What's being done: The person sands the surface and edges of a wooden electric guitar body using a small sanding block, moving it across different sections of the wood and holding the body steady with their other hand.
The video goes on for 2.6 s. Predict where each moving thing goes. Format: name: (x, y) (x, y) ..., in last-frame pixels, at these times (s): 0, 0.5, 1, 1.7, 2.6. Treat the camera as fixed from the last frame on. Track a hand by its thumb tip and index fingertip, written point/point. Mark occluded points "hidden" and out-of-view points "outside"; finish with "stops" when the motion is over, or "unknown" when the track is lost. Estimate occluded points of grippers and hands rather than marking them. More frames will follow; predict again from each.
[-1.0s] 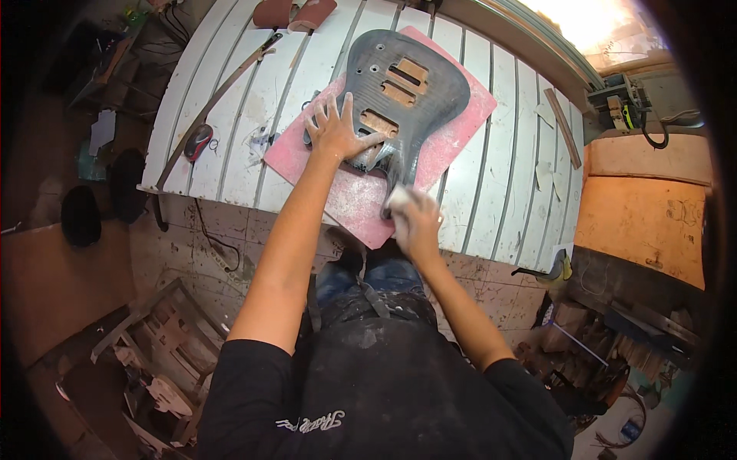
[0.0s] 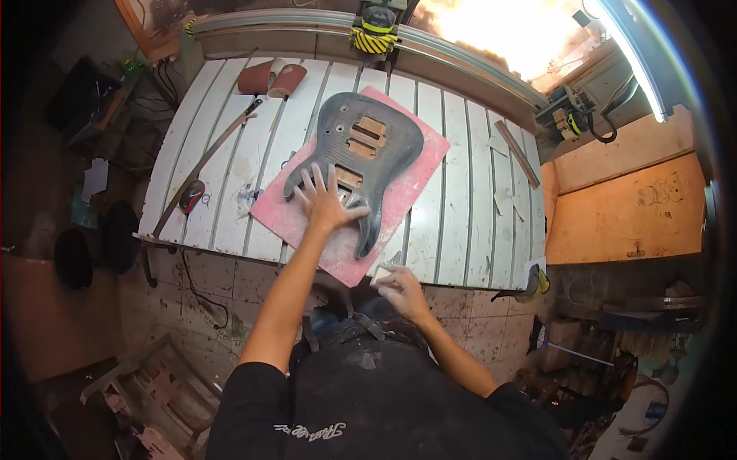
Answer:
small pale sanding block: (381, 276) (418, 238) (421, 222) hidden (422, 226)
small piece of sandpaper: hidden hidden hidden (397, 230) (363, 251)
left hand: (366, 210)/(325, 167) (363, 270)/(346, 243) (374, 244)/(349, 215) (366, 255)/(346, 244) (361, 253)/(345, 238)
right hand: (380, 290)/(378, 283) (413, 247)/(416, 245) (419, 232)/(424, 229) (407, 219)/(403, 225) (374, 260)/(363, 243)

